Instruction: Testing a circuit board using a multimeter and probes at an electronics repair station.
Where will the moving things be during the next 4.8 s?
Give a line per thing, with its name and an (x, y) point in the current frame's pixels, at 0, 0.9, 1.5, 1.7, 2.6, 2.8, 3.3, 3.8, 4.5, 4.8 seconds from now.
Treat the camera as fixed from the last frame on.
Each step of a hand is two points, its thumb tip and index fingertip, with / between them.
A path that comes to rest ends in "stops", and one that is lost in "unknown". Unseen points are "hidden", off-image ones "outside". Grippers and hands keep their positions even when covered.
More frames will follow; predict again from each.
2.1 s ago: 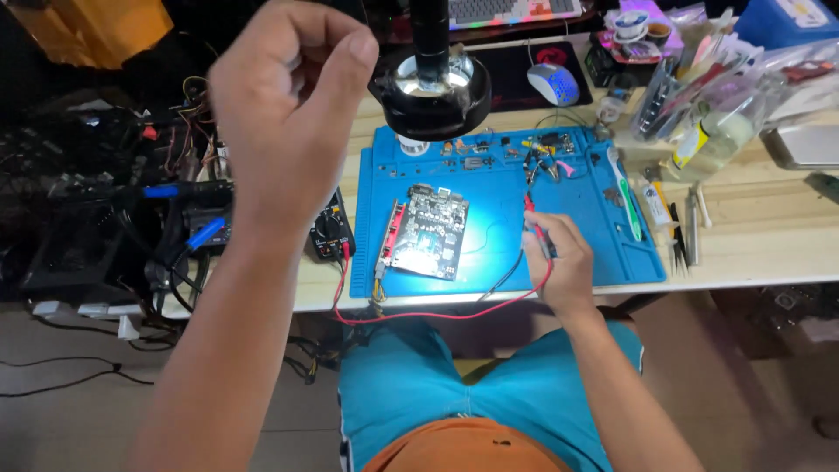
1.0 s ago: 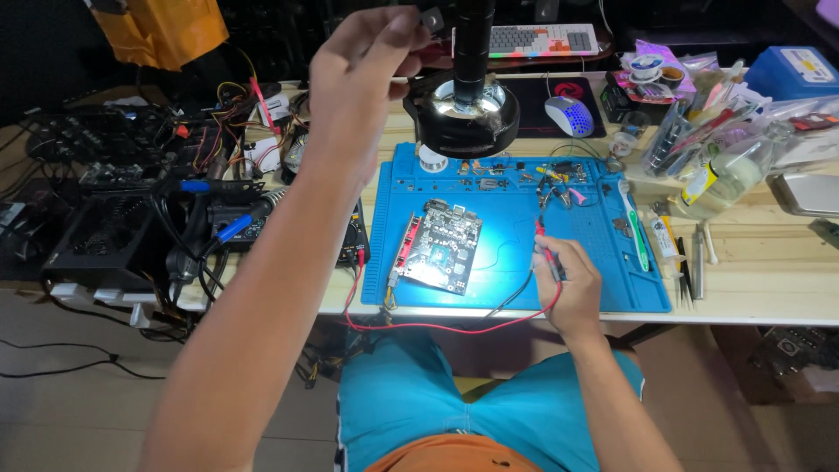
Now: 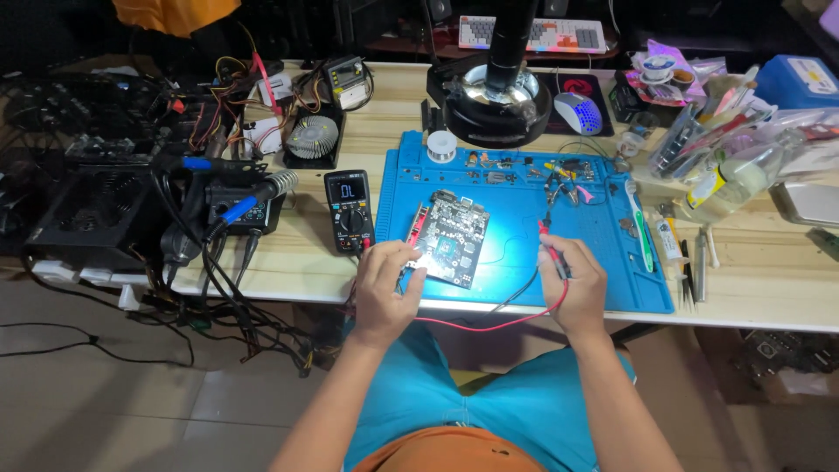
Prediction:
red multimeter probe: (552, 250) (551, 256) (544, 258) (542, 256) (538, 258) (542, 258) (541, 260) stops
left hand: (424, 267)/(420, 255) (425, 267)/(418, 253) (431, 154)/(431, 135) (445, 130)/(448, 115) (415, 334)/(421, 328) (421, 318)/(426, 312) (412, 309)/(415, 300) (453, 269)/(452, 254) outside outside/(355, 62)
right hand: (542, 251)/(539, 238) (542, 254)/(538, 242) (534, 259)/(528, 246) (533, 259)/(525, 245) (530, 265)/(528, 248) (533, 263)/(530, 245) (533, 265)/(530, 246) (539, 268)/(529, 247) (539, 275)/(524, 250) (534, 269)/(525, 249)

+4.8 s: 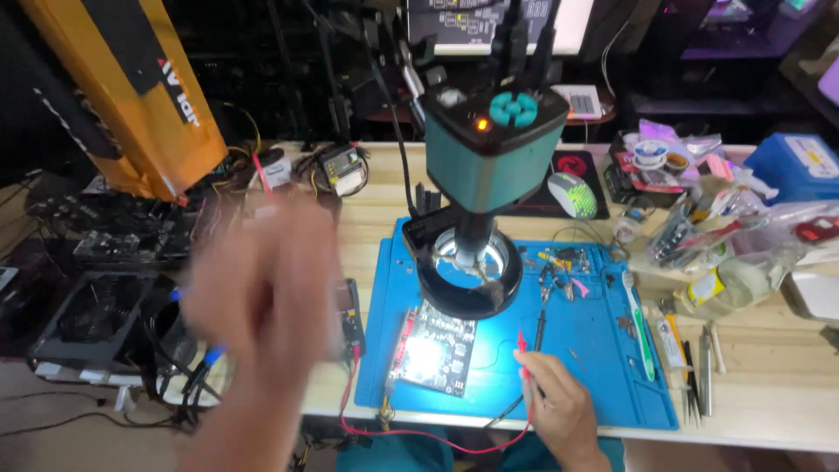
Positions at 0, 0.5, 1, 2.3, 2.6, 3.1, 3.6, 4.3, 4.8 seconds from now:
red multimeter probe: (526, 367) (529, 363) (487, 322) (454, 345) stops
left hand: (303, 228)/(308, 299) (420, 385)/(403, 348) (416, 397)/(393, 346) (413, 390)/(400, 345) stops
right hand: (526, 375)/(516, 354) (521, 363)/(518, 352) (486, 318)/(485, 315) (448, 334)/(443, 339) stops

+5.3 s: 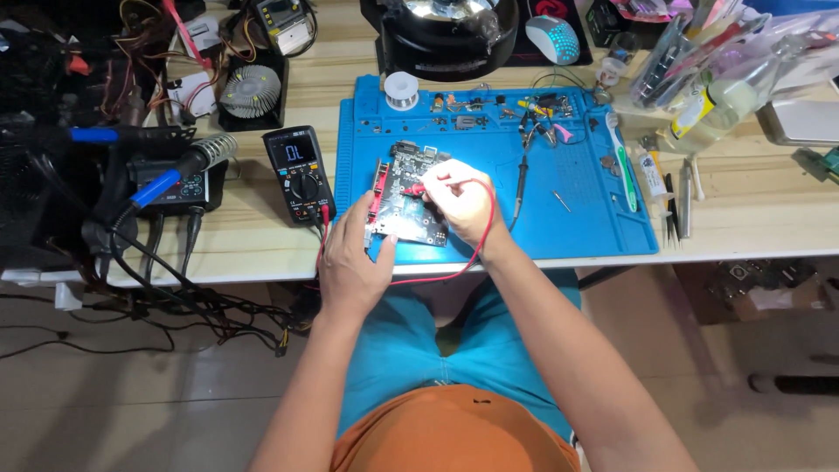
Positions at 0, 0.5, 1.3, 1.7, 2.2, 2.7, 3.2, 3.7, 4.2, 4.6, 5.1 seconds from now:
red multimeter probe: (433, 187) (433, 188) (431, 187) (431, 186) (432, 183) (431, 186) (431, 185) (431, 185) (447, 184) (466, 178) (472, 174)
left hand: (390, 238)/(371, 193) (393, 238)/(373, 193) (392, 237)/(373, 192) (394, 236)/(371, 191) (391, 236)/(367, 189) (393, 235)/(369, 190) (392, 236)/(369, 190) (392, 237)/(368, 189) (370, 143)/(340, 100) outside (356, 103)/(343, 111)
right hand: (426, 179)/(421, 184) (426, 177)/(422, 182) (424, 184)/(418, 186) (426, 181)/(418, 177) (427, 179)/(418, 173) (422, 180)/(416, 180) (423, 185)/(417, 184) (425, 183)/(417, 182) (438, 171)/(431, 172) (461, 168)/(453, 177) (466, 159)/(457, 161)

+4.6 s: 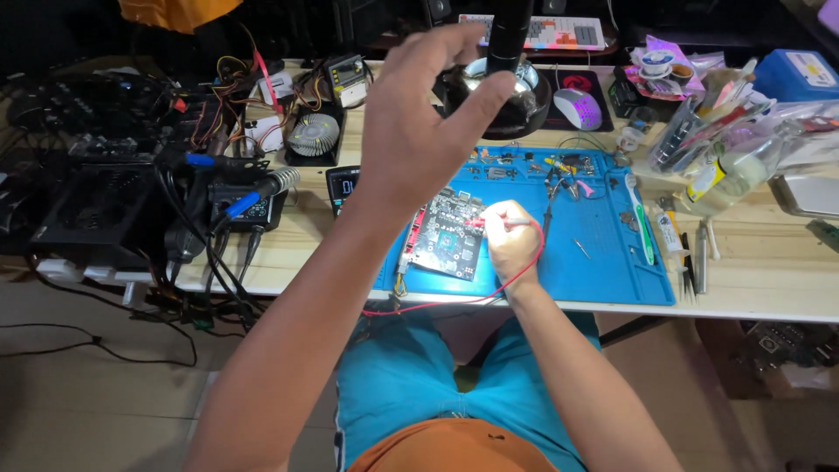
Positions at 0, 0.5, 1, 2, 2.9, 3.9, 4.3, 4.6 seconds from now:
red multimeter probe: (496, 223) (501, 219) (499, 220) (499, 222) (512, 212) (528, 279) (539, 273) (539, 273)
graphics card circuit board with red riser: (446, 235) (446, 235) (446, 235) (450, 242) (452, 241) (463, 240) (470, 238) (472, 240)
left hand: (502, 85)/(484, 33) (421, 153)/(407, 159) (417, 268)/(402, 232) (408, 270)/(403, 242) (412, 268)/(407, 239) (421, 265)/(418, 235) stops
right hand: (492, 213)/(484, 220) (497, 206)/(488, 207) (495, 208)/(487, 210) (493, 210)/(486, 209) (510, 203)/(501, 201) (517, 283)/(510, 270) (527, 275)/(526, 261) (530, 275)/(526, 262)

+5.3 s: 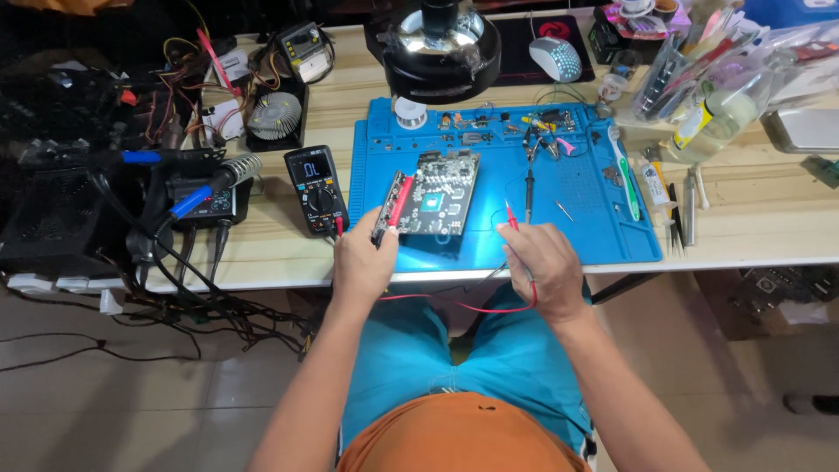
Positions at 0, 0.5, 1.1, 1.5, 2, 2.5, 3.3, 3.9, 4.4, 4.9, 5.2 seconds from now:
graphics card circuit board with red riser: (434, 195) (438, 197) (447, 210) stops
teal digital microscope with ring light: (439, 24) (439, 24) (439, 24) (439, 24) (434, 27) (429, 28) (435, 58) stops
left hand: (393, 232)/(389, 209) (396, 232)/(390, 209) (419, 230)/(397, 197) (448, 29)/outside outside outside (463, 1)/outside outside (469, 2)/outside (461, 20)/outside (466, 18)/outside

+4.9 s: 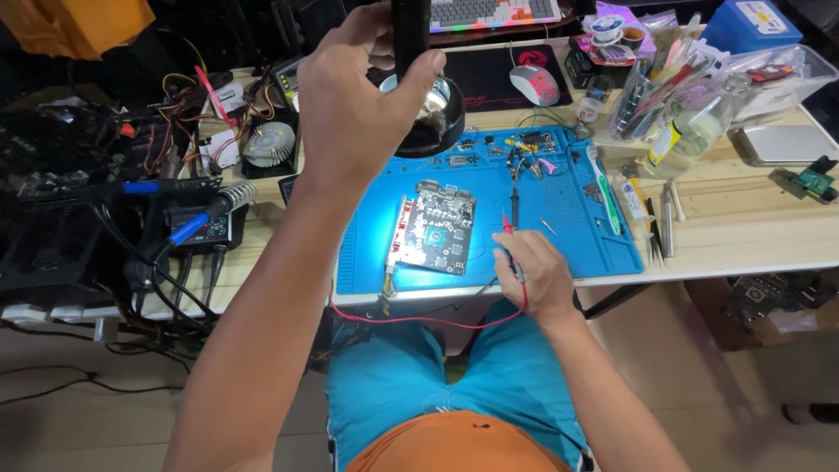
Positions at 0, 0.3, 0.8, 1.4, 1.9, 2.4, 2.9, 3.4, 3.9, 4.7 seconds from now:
red multimeter probe: (510, 245) (511, 245) (512, 245) (513, 246) (460, 231) stops
left hand: (434, 58)/(414, 19) (439, 56)/(417, 26) (444, 57)/(417, 27) (306, 141)/(320, 135) (400, 245)/(392, 216) (389, 259)/(400, 225) stops
right hand: (500, 250)/(494, 238) (500, 250)/(495, 238) (500, 251)/(495, 238) (506, 251)/(495, 241) (444, 232)/(443, 224) stops

